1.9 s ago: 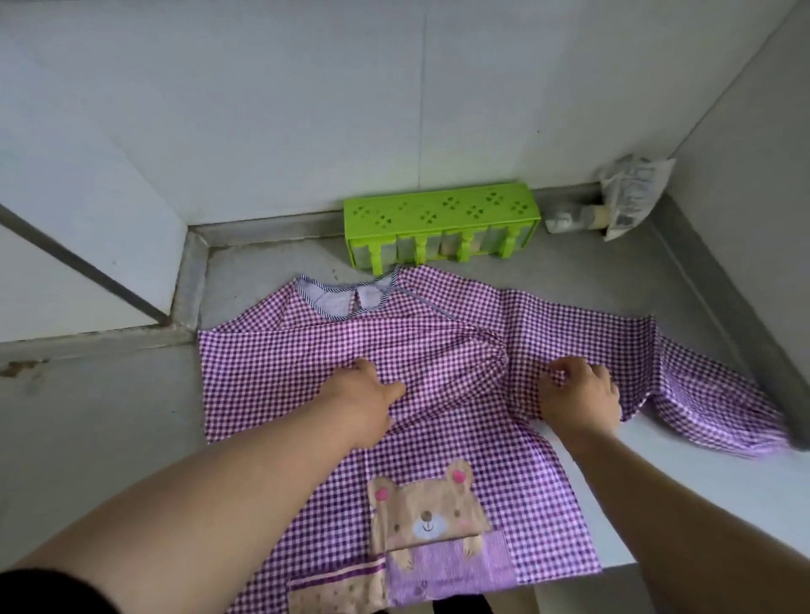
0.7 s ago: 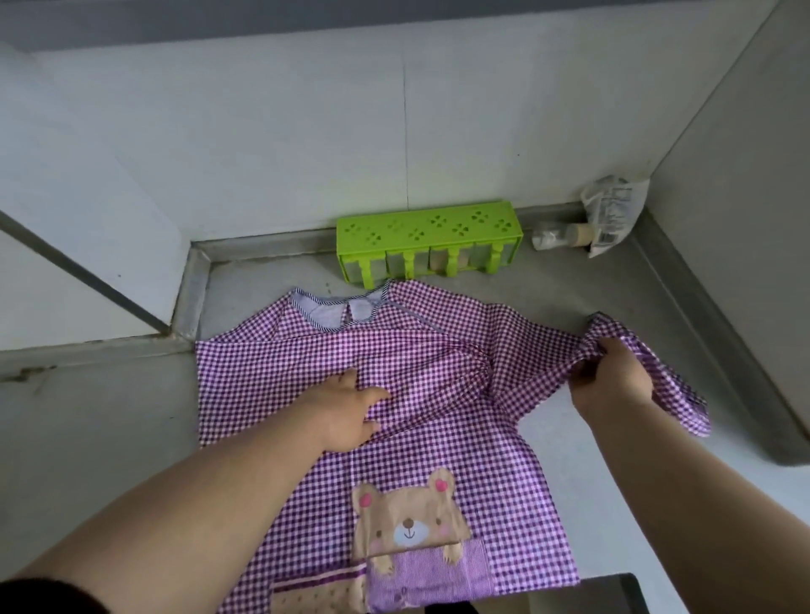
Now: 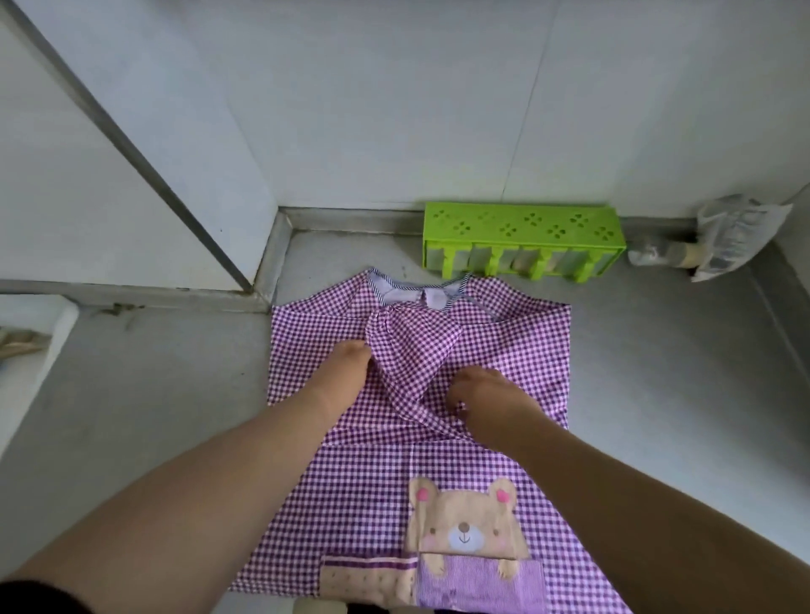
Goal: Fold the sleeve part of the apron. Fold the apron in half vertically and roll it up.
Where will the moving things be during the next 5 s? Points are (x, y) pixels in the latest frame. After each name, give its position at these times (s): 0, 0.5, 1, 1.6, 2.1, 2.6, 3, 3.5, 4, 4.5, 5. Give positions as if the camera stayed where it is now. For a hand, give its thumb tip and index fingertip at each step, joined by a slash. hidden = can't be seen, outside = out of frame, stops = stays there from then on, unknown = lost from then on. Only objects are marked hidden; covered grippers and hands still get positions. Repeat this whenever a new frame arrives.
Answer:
purple checkered apron with bear print: (420, 437) (419, 439) (417, 438) (404, 439) (408, 441) (404, 438) (421, 430) (436, 414) (462, 405) (455, 432) (438, 460)
left hand: (371, 348)/(380, 355) (406, 336)/(373, 315) (295, 359)/(295, 344) (312, 400)/(304, 363) (321, 413)/(293, 363) (356, 426)/(345, 346) (357, 430)/(341, 363) (346, 427)/(349, 367) (330, 444)/(308, 388) (305, 526)/(275, 486) (260, 547)/(268, 513)
right hand: (467, 420)/(443, 402) (447, 440)/(409, 386) (459, 419)/(462, 352) (456, 413)/(440, 363) (497, 394)/(502, 351) (419, 395)/(429, 345) (476, 364)/(493, 323) (444, 400)/(445, 355) (399, 459)/(404, 394) (382, 518)/(392, 431) (399, 508)/(423, 438)

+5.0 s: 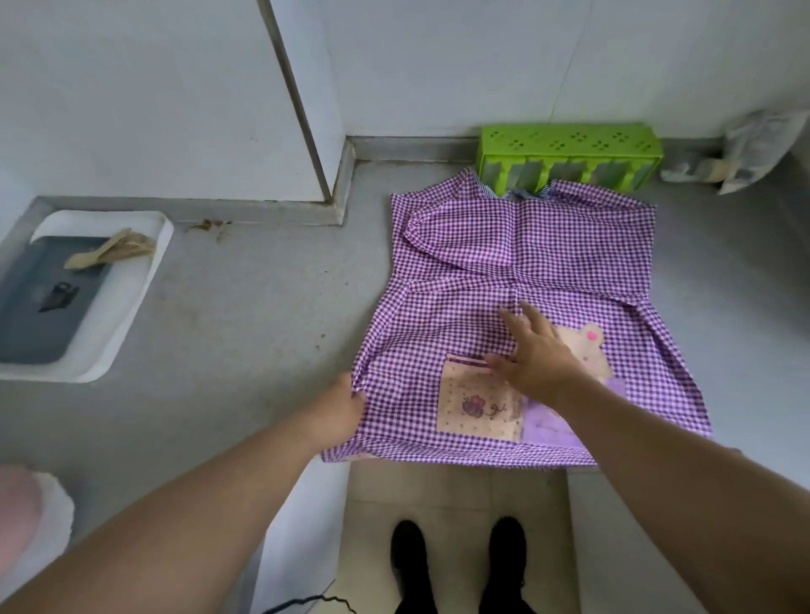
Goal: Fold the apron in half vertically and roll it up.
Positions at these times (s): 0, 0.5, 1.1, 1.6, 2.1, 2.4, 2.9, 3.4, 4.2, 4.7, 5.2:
purple checkered apron with bear print: (516, 317) (525, 332) (540, 344) (546, 390) (545, 395) (551, 396) (554, 408) (559, 404) (561, 351) (565, 354) (554, 290)
left hand: (368, 388)/(366, 373) (410, 418)/(412, 422) (388, 413)/(386, 428) (404, 449)/(405, 439) (406, 359)/(425, 383) (448, 405)/(455, 401) (451, 382)/(510, 387) (445, 390)/(449, 392) (412, 298)/(426, 333) (459, 313)/(461, 336) (417, 194)/(431, 218)
right hand: (483, 358)/(498, 309) (686, 466)/(689, 481) (689, 454)/(681, 468) (687, 486)/(697, 487) (777, 439)/(727, 446) (750, 420)/(710, 426) (740, 468)/(686, 439) (703, 479)/(684, 465) outside/(805, 369) (786, 318)/(769, 328) (743, 206)/(723, 202)

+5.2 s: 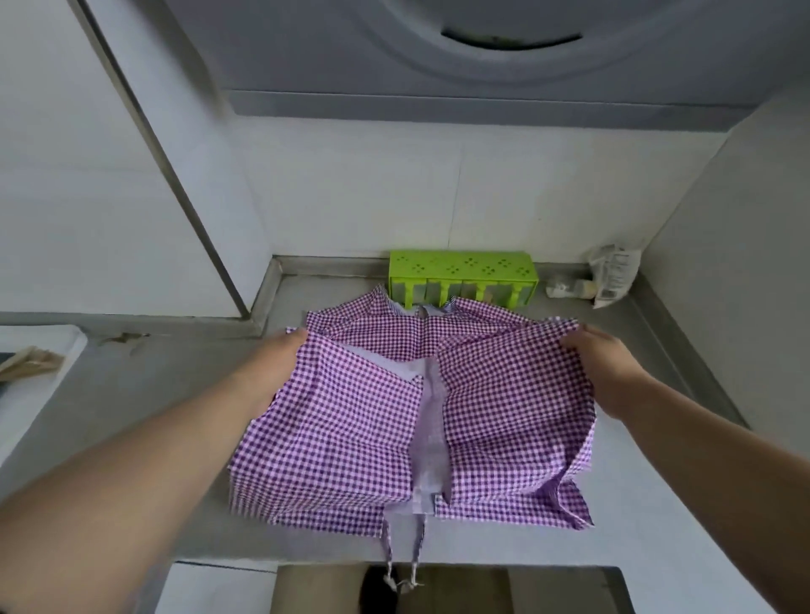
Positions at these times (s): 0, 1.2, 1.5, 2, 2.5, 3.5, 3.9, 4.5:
purple checkered apron with bear print: (424, 411) (416, 408) (416, 407) (415, 457) (414, 437) (411, 418) (413, 423) (410, 430)
left hand: (304, 325)/(322, 343) (308, 404)/(276, 415) (294, 468)/(274, 460) (295, 429)/(266, 416) (346, 361)/(361, 327) (351, 331)/(347, 320) (381, 376)/(374, 341) (381, 447)/(383, 413)
right hand: (564, 340)/(549, 336) (521, 405)/(562, 405) (540, 452)/(560, 437) (540, 406)/(541, 396) (460, 356)/(455, 343) (470, 324)/(466, 311) (440, 371)/(449, 338) (431, 397)/(435, 371)

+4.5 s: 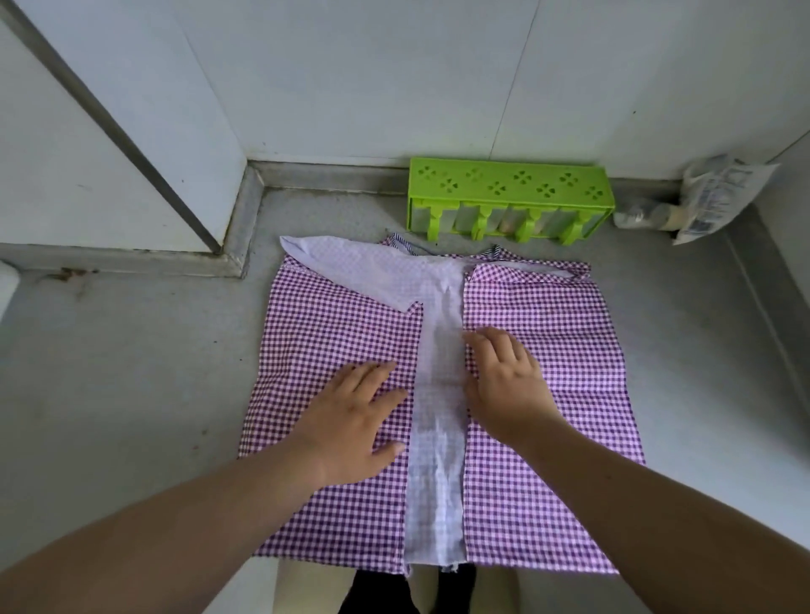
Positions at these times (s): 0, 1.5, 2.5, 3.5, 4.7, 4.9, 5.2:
purple checkered apron with bear print: (439, 411) (462, 410) (442, 393) (434, 380) stops
left hand: (403, 436)/(403, 385) (332, 509)/(337, 489) (321, 322)/(310, 331) (399, 361)/(404, 322) (418, 369)/(422, 319) (412, 374)/(425, 314) (414, 374)/(444, 298)
right hand: (467, 371)/(471, 334) (581, 511)/(570, 482) (552, 316)/(549, 306) (483, 319)/(472, 296) (438, 295)/(410, 277) (432, 264)/(410, 228) (466, 289)/(459, 288)

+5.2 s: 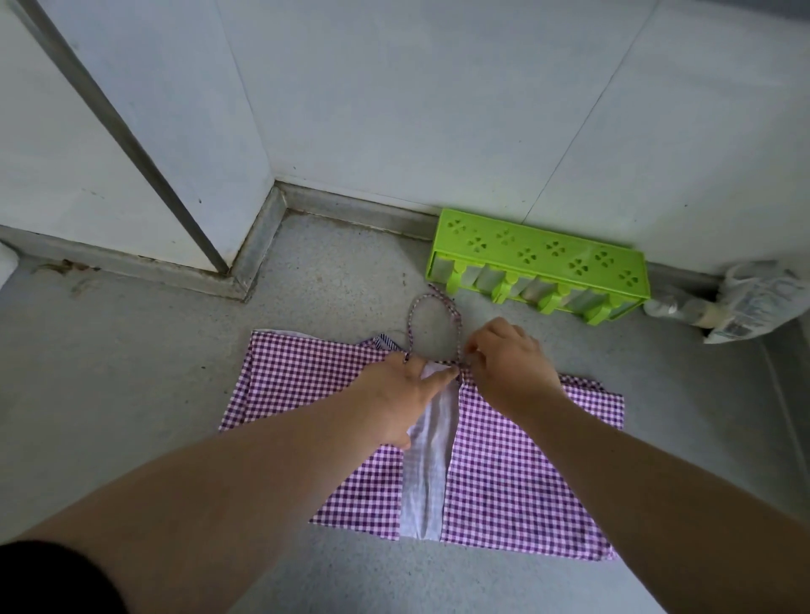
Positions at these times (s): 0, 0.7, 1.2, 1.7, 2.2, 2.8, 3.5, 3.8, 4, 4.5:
purple checkered apron with bear print: (430, 446) (431, 446) (433, 450) (429, 450) (394, 466) (359, 461) (448, 496) (451, 483) stops
left hand: (407, 437)/(453, 360) (408, 445)/(469, 392) (409, 449)/(472, 394) (283, 451)/(236, 401) (241, 477)/(226, 462) (221, 403)/(231, 370) (501, 597)/(482, 547) (420, 510)/(419, 454) (413, 519)/(432, 429) (407, 525)/(430, 425)
right hand: (477, 356)/(470, 352) (516, 420)/(521, 367) (513, 437)/(517, 384) (449, 491)/(458, 423) (409, 519)/(425, 436) (429, 509)/(445, 446) (541, 453)/(504, 471) (513, 514)/(523, 489) (515, 516)/(539, 489) (420, 459)/(430, 405)

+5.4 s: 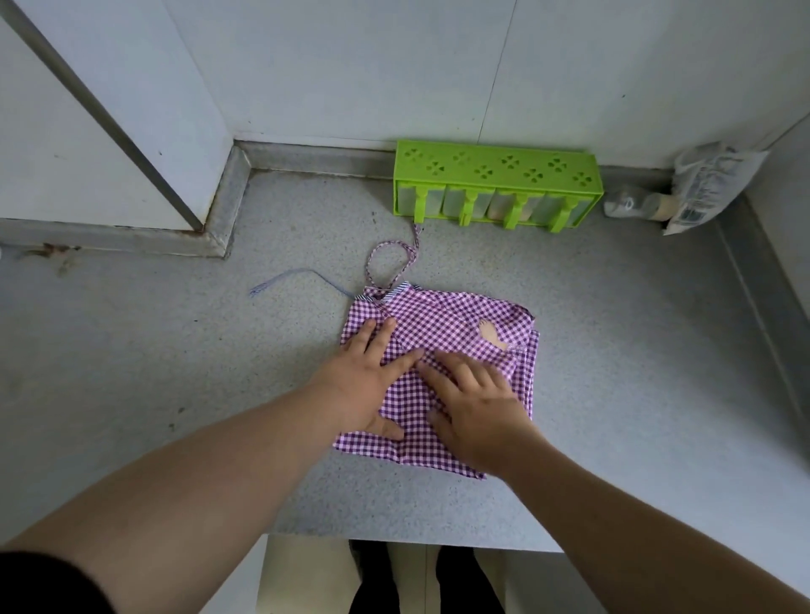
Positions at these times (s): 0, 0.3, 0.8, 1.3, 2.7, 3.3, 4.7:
purple checkered apron with bear print: (437, 377) (437, 383) (441, 376) (440, 385) (438, 363) (438, 365) (459, 374)
left hand: (404, 431)/(416, 342) (361, 455)/(374, 360) (342, 439)/(377, 388) (364, 370)/(355, 363) (369, 349)/(367, 320) (362, 346)/(361, 344) (394, 345)/(388, 338)
right hand: (430, 406)/(424, 357) (440, 414)/(453, 358) (448, 443)/(444, 416) (473, 421)/(480, 380) (419, 352)/(421, 315) (419, 353)/(420, 315) (447, 370)/(445, 342)

